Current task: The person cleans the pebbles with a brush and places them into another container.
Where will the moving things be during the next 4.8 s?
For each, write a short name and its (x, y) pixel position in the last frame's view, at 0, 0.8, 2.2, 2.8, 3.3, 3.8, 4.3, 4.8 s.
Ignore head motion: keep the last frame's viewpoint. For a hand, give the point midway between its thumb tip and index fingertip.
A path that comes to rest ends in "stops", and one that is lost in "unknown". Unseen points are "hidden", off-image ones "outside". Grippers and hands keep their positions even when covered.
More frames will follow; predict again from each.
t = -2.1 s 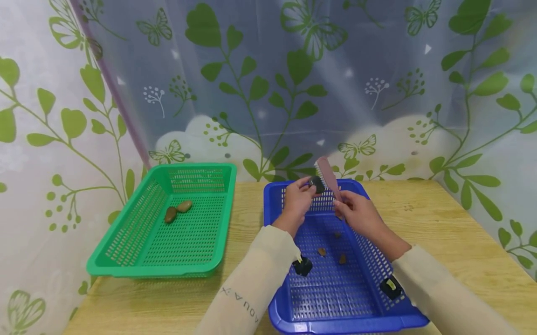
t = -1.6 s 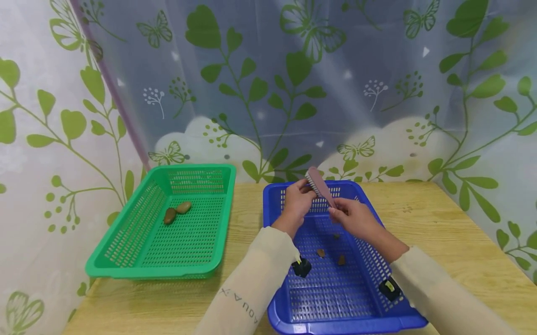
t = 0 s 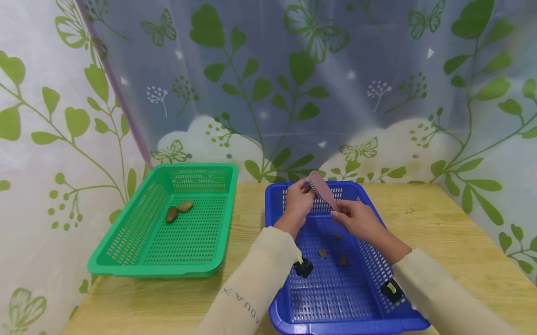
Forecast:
pink brush: (328, 195) (341, 190) (338, 189) (337, 186) (331, 186) (327, 191) (332, 191) (339, 187)
right hand: (330, 211) (337, 204) (336, 204) (335, 200) (330, 200) (327, 206) (332, 206) (336, 200)

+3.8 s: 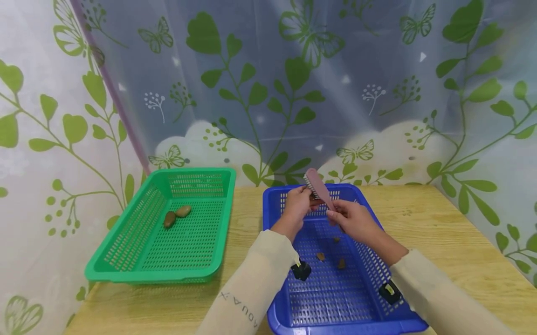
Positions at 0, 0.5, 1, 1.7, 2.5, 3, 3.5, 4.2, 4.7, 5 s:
pink brush: (324, 194) (329, 194) (336, 189) (325, 194) (336, 189) (326, 192) (331, 195) (331, 190) (325, 196) (331, 196)

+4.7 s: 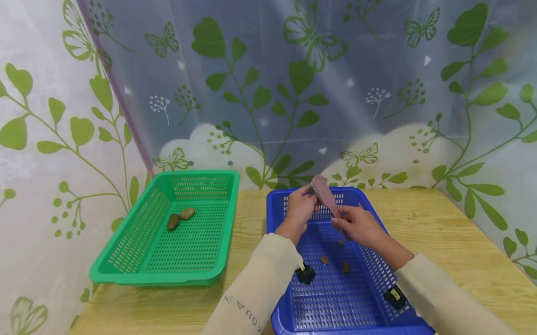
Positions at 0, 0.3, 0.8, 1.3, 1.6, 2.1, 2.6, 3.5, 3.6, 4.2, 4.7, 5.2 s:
pink brush: (329, 199) (334, 199) (336, 193) (329, 196) (337, 196) (342, 193) (331, 194) (335, 192) (333, 192) (326, 199) (340, 196) (329, 195)
right hand: (330, 216) (334, 216) (335, 205) (332, 208) (337, 211) (339, 205) (332, 208) (333, 204) (332, 204) (330, 217) (337, 210) (330, 209)

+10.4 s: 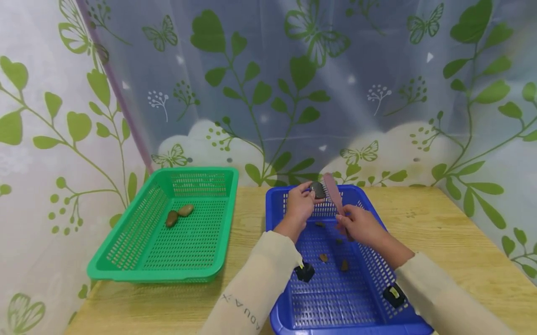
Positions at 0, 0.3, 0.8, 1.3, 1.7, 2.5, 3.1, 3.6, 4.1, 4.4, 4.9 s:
pink brush: (336, 198) (338, 196) (327, 193) (331, 194) (336, 195) (328, 195) (331, 196) (334, 190) (324, 196) (324, 198) (337, 196)
right hand: (334, 215) (335, 211) (329, 205) (330, 209) (335, 209) (329, 210) (332, 213) (333, 202) (326, 212) (328, 216) (335, 212)

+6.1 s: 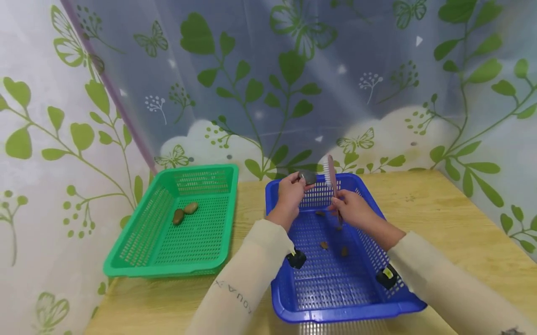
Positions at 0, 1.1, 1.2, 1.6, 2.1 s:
dark gray pebble: (308, 177) (226, 173) (223, 180) (217, 197) (214, 214)
pink brush: (333, 186) (320, 218) (319, 222) (317, 237) (315, 247)
left hand: (301, 175) (225, 170) (222, 175) (217, 191) (215, 208)
right hand: (329, 196) (320, 226) (319, 231) (319, 243) (320, 250)

